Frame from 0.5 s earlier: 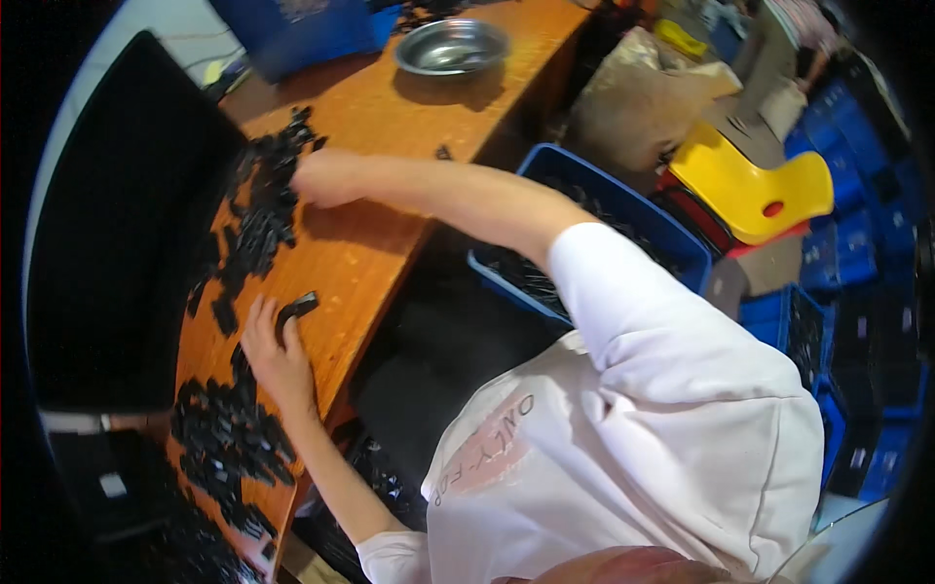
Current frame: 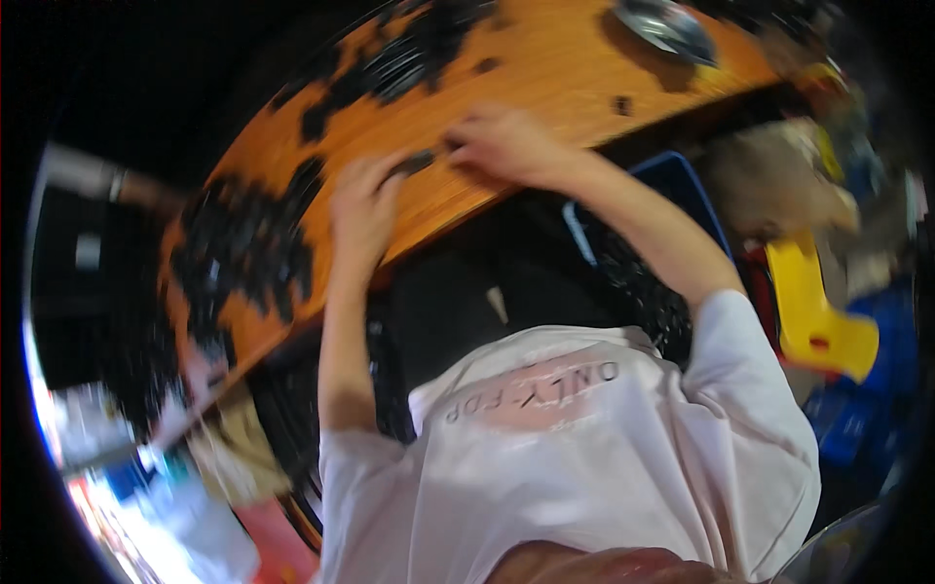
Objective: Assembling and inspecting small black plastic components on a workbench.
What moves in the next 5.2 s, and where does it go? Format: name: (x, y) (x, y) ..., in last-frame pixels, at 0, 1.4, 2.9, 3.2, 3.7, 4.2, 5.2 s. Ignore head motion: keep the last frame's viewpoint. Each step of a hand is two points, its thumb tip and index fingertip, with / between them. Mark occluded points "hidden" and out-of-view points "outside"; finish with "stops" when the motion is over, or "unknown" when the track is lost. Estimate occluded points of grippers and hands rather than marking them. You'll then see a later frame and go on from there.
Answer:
oblong black plastic shell: (412, 164) (341, 167) (254, 195) stops
oblong black plastic shell: hidden hidden (312, 181) (309, 208) (361, 210) (292, 229) (248, 244)
oblong black plastic shell: hidden hidden hidden (324, 172) (330, 174) (330, 174) (409, 153)
small black plastic insert: hidden hidden (475, 105) (477, 103) (436, 167) hidden hidden
left hand: (397, 177)/(400, 154) (329, 177)/(325, 156) (371, 185)/(363, 155) (362, 196)/(345, 177) (398, 197)/(392, 184) (297, 252)/(287, 232) (409, 161)/(406, 134)
right hand: (456, 156)/(450, 136) (483, 75)/(467, 62) (474, 108)/(471, 94) (475, 107)/(471, 94) (445, 168)/(436, 156) (495, 66)/(475, 54) (474, 134)/(469, 113)

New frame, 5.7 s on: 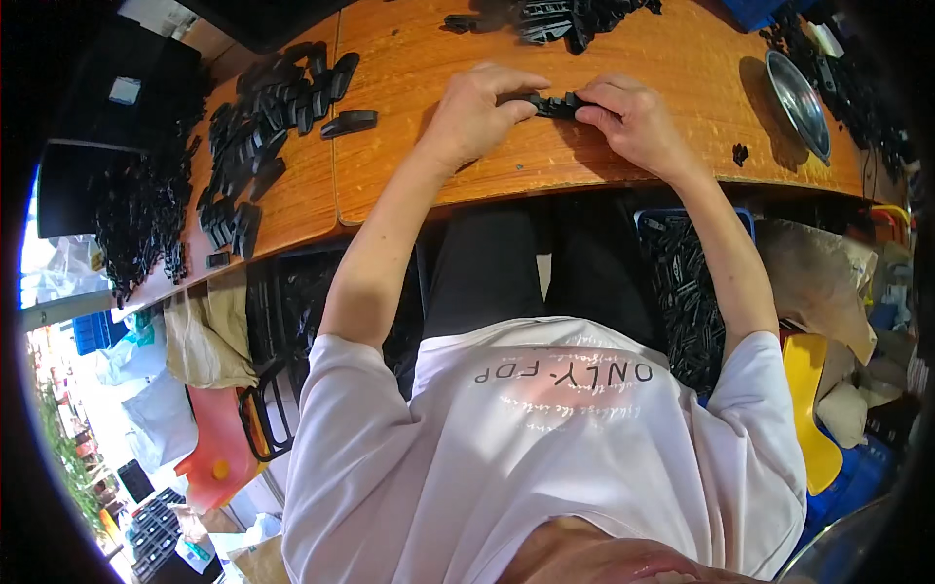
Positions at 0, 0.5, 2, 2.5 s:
oblong black plastic shell: (538, 105) (532, 110) (355, 111) (355, 111)
small black plastic insert: (579, 105) (562, 114) hidden hidden
small black plastic insert: hidden hidden (633, 33) (627, 79)
oblong black plastic shell: (467, 23) (467, 23) (510, 47) (452, 84)
left hand: (532, 108)/(542, 83) (526, 117)/(537, 91) (504, 64)/(505, 31) (495, 130)/(518, 104)
right hand: (584, 111)/(581, 95) (565, 112)/(565, 98) (643, 14)/(634, 1) (640, 73)/(646, 58)

